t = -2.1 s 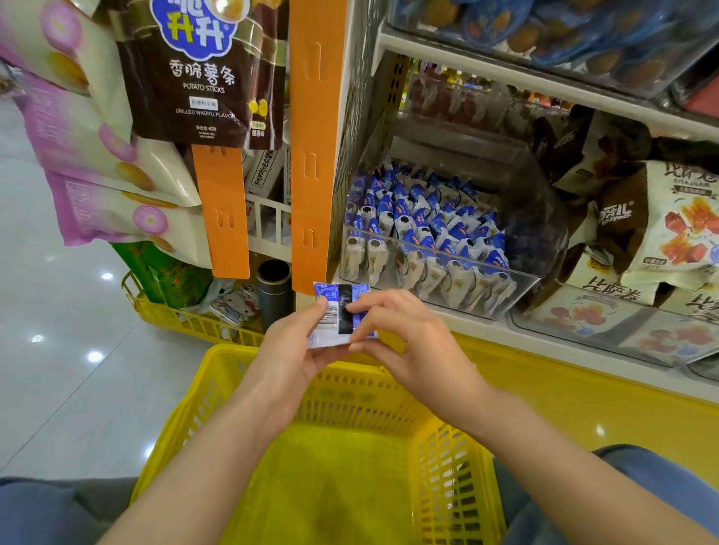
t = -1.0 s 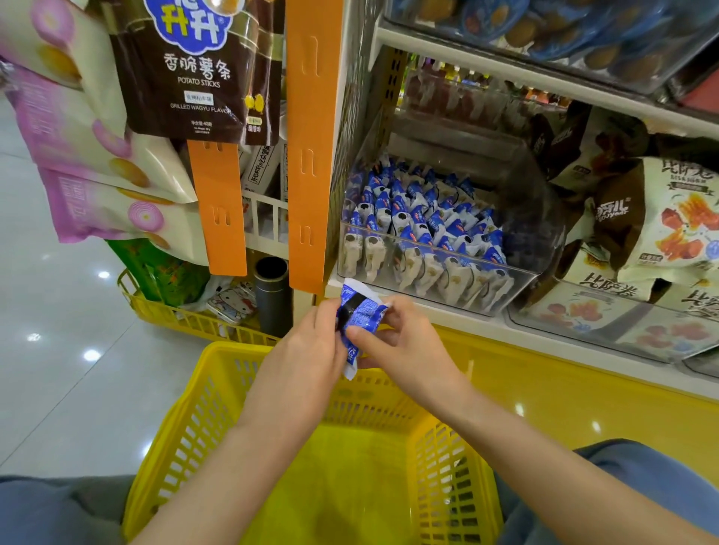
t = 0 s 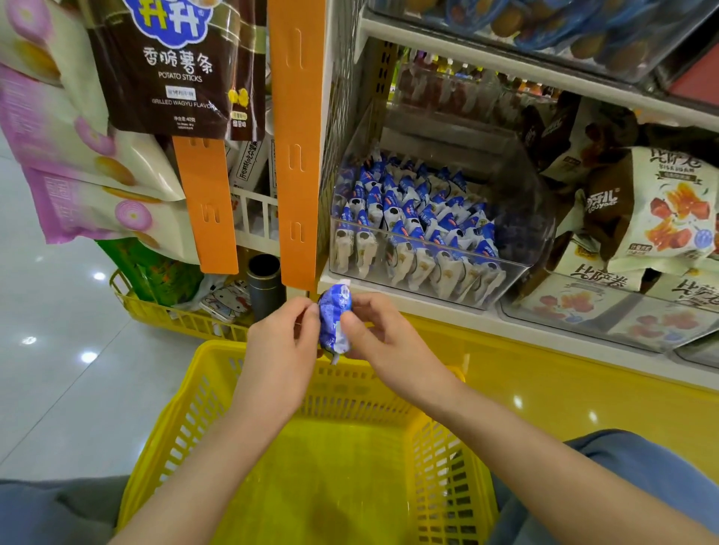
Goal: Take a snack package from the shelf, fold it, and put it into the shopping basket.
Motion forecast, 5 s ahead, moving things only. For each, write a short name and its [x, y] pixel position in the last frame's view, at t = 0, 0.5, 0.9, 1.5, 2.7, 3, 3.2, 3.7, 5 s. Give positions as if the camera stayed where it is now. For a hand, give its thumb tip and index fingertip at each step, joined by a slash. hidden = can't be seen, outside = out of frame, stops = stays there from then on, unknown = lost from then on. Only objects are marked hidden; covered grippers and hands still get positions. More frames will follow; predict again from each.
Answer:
blue and white cookie packet: [335, 320] [356, 335] [347, 314] [324, 280] [400, 265] [412, 190] [398, 223] [397, 231] hidden
blue and white cookie packet: hidden hidden hidden [399, 227] [330, 334] [326, 318] [322, 308] [325, 302] [362, 316]
left hand: [314, 302]/[323, 322] [354, 315]/[361, 315] [344, 299]/[344, 287] [314, 268]/[316, 260] [342, 312]/[336, 297] [325, 297]/[325, 283] [321, 290]/[317, 279] [324, 279]/[320, 277] [366, 329]/[353, 317]
right hand: [337, 315]/[334, 300] [355, 300]/[357, 309] [395, 229]/[387, 229] [404, 209]/[404, 220] [411, 249]/[407, 269] [419, 180]/[424, 187] [393, 213]/[405, 214] [376, 217]/[392, 231] [383, 280]/[382, 289]

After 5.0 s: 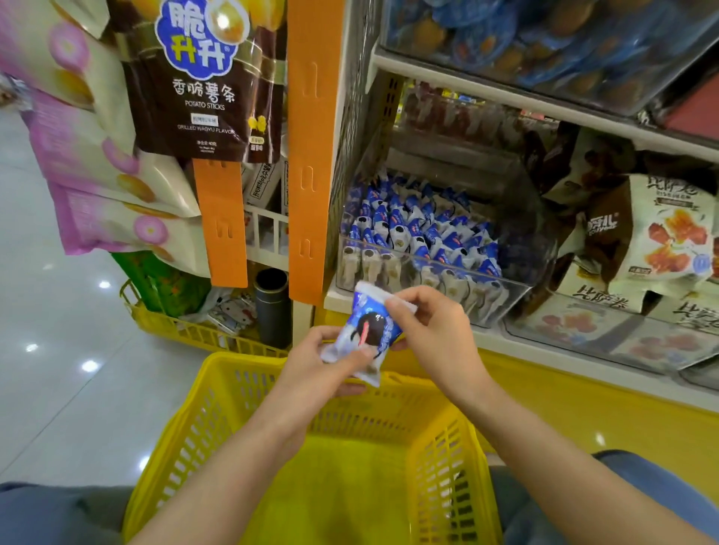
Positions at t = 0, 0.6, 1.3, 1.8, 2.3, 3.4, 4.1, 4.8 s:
blue and white cookie packet: [368, 331] [348, 347] [363, 323] [331, 319] [360, 331] [350, 350] [349, 348] [351, 316]
left hand: [372, 345]/[360, 333] [334, 317]/[343, 325] [330, 322]/[343, 334] [320, 316]/[338, 310] [372, 349]/[352, 308] [345, 330]/[349, 326] [336, 309]/[361, 334] [355, 307]/[353, 291]
right hand: [389, 297]/[388, 306] [350, 333]/[346, 313] [380, 302]/[378, 302] [351, 329]/[353, 307] [362, 319]/[365, 317] [343, 328]/[352, 321] [360, 320]/[361, 323] [421, 230]/[413, 218]

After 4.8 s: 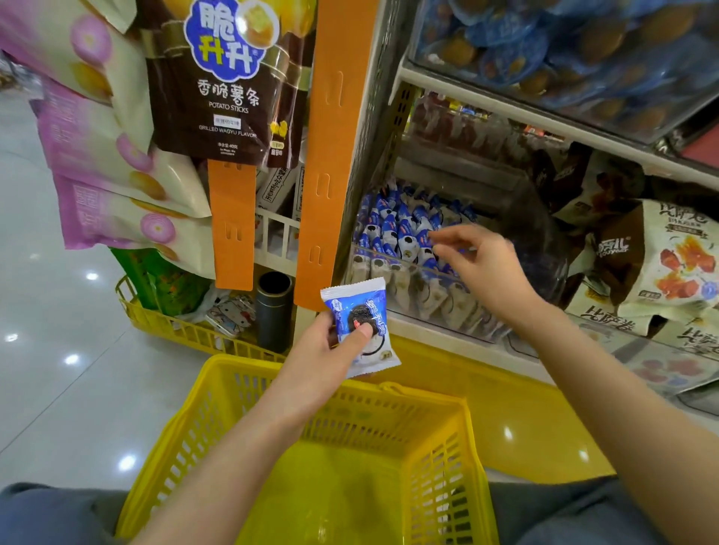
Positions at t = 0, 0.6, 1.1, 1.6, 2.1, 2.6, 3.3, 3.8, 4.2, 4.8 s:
blue and white cookie packet: [362, 327] [360, 317] [355, 312] [368, 333] [438, 249] [419, 260] hidden hidden hidden hidden
blue and white cookie packet: hidden [431, 266] [386, 345] [374, 378] [347, 344] [346, 336] [365, 345] [380, 364] [366, 381] [369, 332]
left hand: [368, 318]/[364, 302] [366, 307]/[361, 289] [369, 306]/[388, 319] [388, 366]/[389, 352] [357, 325]/[357, 325] [356, 316]/[351, 315] [359, 316]/[362, 319] [375, 334]/[380, 332] [359, 327]/[367, 348] [334, 318]/[344, 317]
right hand: [434, 243]/[426, 230] [429, 246]/[431, 255] [406, 313]/[399, 315] [387, 322]/[367, 327] [455, 235]/[445, 242] [412, 252]/[426, 264] [408, 255]/[398, 258] [387, 316]/[385, 337] [362, 346]/[362, 344] [385, 352]/[387, 325]

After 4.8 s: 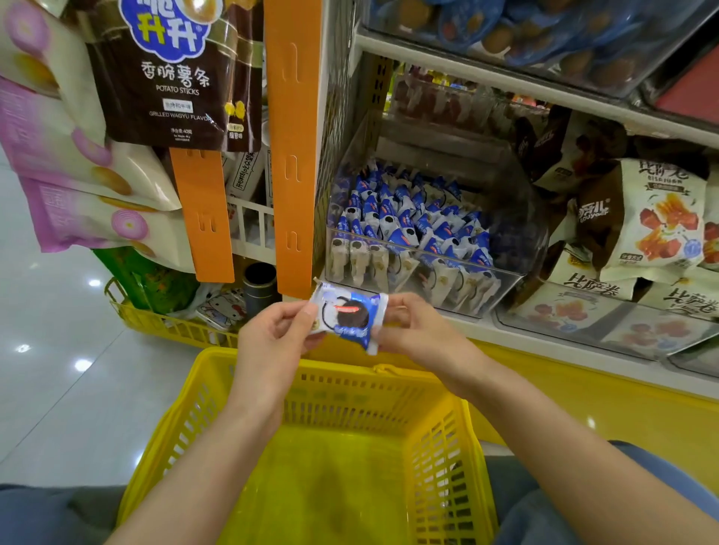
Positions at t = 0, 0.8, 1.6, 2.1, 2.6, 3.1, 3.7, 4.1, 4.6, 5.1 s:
blue and white cookie packet: [348, 315] [348, 358] [335, 316] [348, 320] [348, 325] [353, 320] [343, 330] [340, 340] [329, 334] [360, 326]
left hand: [310, 302]/[320, 301] [333, 309]/[345, 317] [306, 296]/[344, 318] [330, 311]/[344, 304] [355, 333]/[353, 306] [353, 327]/[360, 295] [324, 316]/[336, 302] [327, 313]/[330, 319] [313, 308]/[326, 329] [355, 324]/[367, 307]
right hand: [366, 334]/[367, 306] [348, 315]/[348, 319] [348, 326]/[350, 324] [357, 305]/[342, 308] [347, 318]/[347, 307] [347, 315]/[356, 297] [330, 331]/[342, 301] [327, 333]/[335, 313] [330, 330]/[335, 303] [364, 299]/[350, 320]

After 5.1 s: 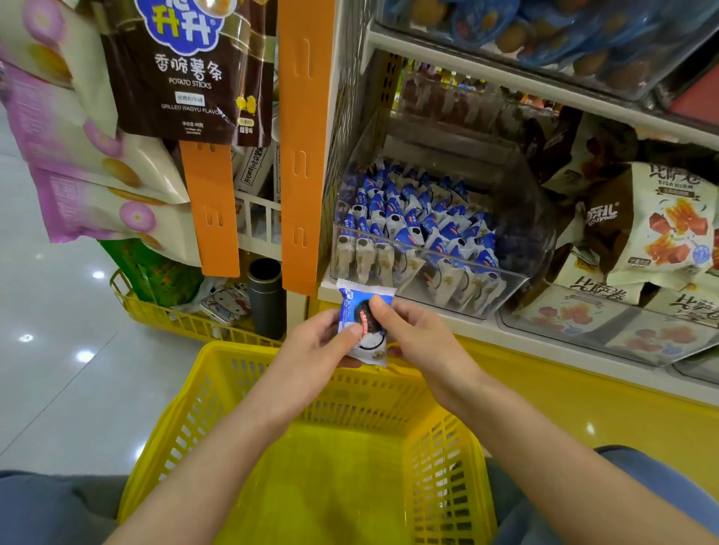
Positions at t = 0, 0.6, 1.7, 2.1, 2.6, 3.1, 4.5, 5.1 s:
blue and white cookie packet: [365, 324] [349, 307] [339, 300] [349, 260] [380, 293] [444, 229] [457, 275] [457, 275]
blue and white cookie packet: hidden hidden [433, 208] [347, 314] [359, 323] [344, 308] [359, 334] [355, 359]
left hand: [361, 321]/[372, 305] [356, 301]/[358, 285] [343, 288]/[351, 290] [366, 296]/[366, 280] [385, 309]/[384, 290] [356, 285]/[356, 274] [366, 312]/[370, 297] [358, 319]/[365, 331]
right hand: [370, 297]/[355, 318] [417, 230]/[402, 229] [449, 176]/[455, 172] [371, 256]/[373, 250] [380, 292]/[370, 298] [444, 224]/[453, 232] [366, 305]/[360, 305] [358, 318]/[361, 327]

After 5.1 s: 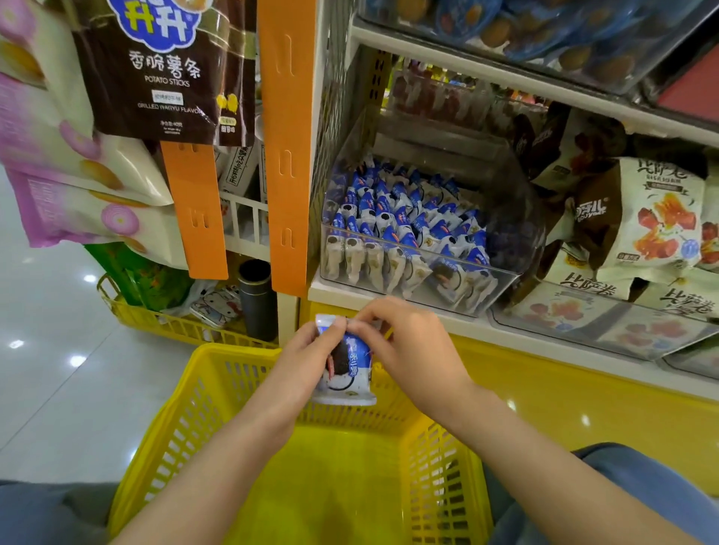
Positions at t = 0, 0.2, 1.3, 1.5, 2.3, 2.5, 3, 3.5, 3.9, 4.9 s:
blue and white cookie packet: [345, 361] [361, 327] [348, 365] [352, 355] [347, 317] [351, 316] [346, 322] [349, 341] [330, 322] [351, 322]
left hand: [347, 320]/[355, 332] [362, 343]/[349, 330] [336, 320]/[348, 328] [337, 316]/[344, 321] [331, 312]/[345, 297] [357, 331]/[339, 291] [325, 321]/[332, 294] [340, 322]/[342, 305] [315, 301]/[334, 311] [347, 306]/[354, 298]
right hand: [347, 319]/[351, 328] [386, 293]/[386, 306] [341, 330]/[344, 327] [348, 319]/[349, 320] [354, 314]/[342, 312] [353, 314]/[351, 308] [336, 331]/[347, 304] [334, 328]/[345, 309] [341, 320]/[331, 296] [391, 265]/[378, 254]

